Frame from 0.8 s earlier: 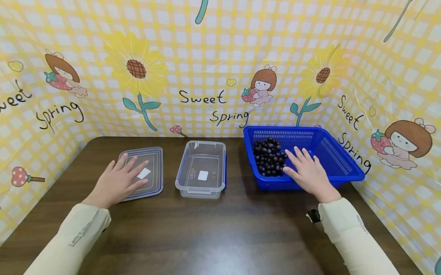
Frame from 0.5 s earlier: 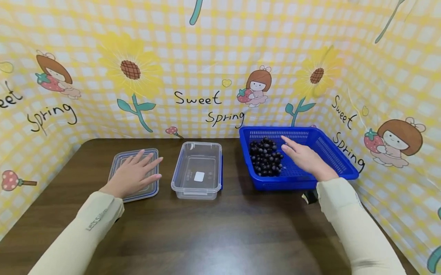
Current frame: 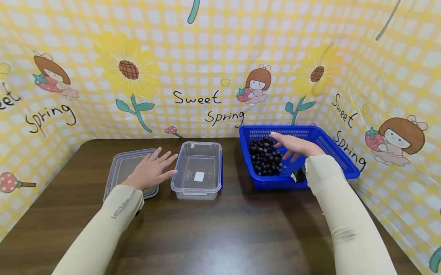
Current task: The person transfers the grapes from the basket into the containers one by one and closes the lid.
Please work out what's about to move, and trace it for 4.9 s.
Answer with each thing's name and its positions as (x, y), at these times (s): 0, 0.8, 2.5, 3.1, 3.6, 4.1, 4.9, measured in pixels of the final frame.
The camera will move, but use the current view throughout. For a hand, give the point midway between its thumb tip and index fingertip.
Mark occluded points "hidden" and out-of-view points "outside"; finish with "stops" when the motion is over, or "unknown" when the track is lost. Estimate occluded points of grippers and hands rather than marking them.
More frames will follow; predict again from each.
bunch of dark grapes: (268, 163) (268, 163) hidden (264, 163) (270, 160) (273, 154) (261, 137)
right hand: (262, 134) (254, 147) unknown

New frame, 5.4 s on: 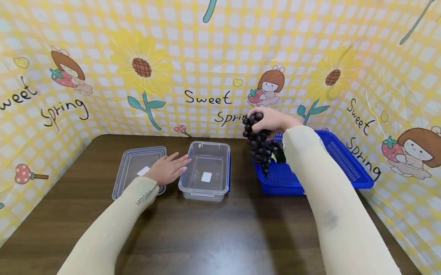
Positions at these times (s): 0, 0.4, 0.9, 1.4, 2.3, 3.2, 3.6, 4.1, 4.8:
bunch of dark grapes: (257, 137) (236, 134) (214, 143) (201, 165) (200, 172) stops
right hand: (243, 124) (223, 122) (201, 132) (191, 153) (188, 161) (188, 164) (202, 149) (243, 140) (272, 137)

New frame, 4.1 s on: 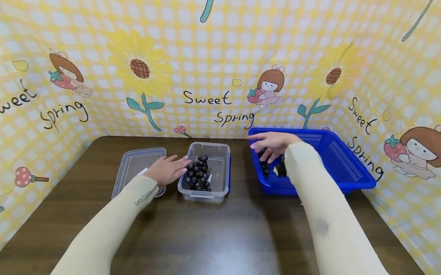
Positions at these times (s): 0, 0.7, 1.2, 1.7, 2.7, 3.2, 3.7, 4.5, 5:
bunch of dark grapes: (266, 161) (266, 161) (266, 161) (263, 155) (267, 159) (275, 151) (276, 133) (268, 130) (249, 134)
right hand: (242, 141) (272, 137) (264, 147) (259, 147) (256, 158) (268, 147) (270, 129) (263, 126) (246, 128)

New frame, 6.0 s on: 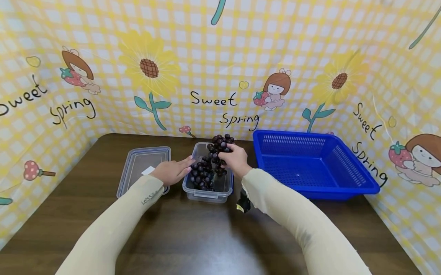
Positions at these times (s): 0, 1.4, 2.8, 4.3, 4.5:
bunch of dark grapes: (220, 153) (224, 178) stops
clear plastic lid with blue trim: (147, 171) (147, 171) (147, 173) (144, 184) (148, 178)
left hand: (186, 165) (186, 165) (117, 180) (116, 218) (117, 201)
right hand: (214, 149) (219, 175) (158, 177) unknown

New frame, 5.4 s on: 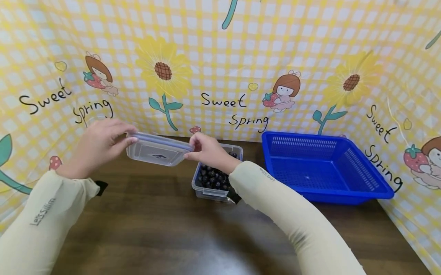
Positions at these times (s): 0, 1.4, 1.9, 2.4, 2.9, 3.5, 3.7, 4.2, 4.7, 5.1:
clear plastic lid with blue trim: (160, 150) (224, 128) (226, 131) (224, 137) (221, 150) (220, 156) (221, 159) (221, 162) stops
left hand: (134, 138) (194, 117) (197, 127) (197, 127) (198, 141) (199, 149) (198, 151) (199, 155) (199, 156) (198, 159)
right hand: (182, 152) (238, 130) (242, 129) (238, 133) (233, 146) (230, 155) (230, 158) (230, 163) stops

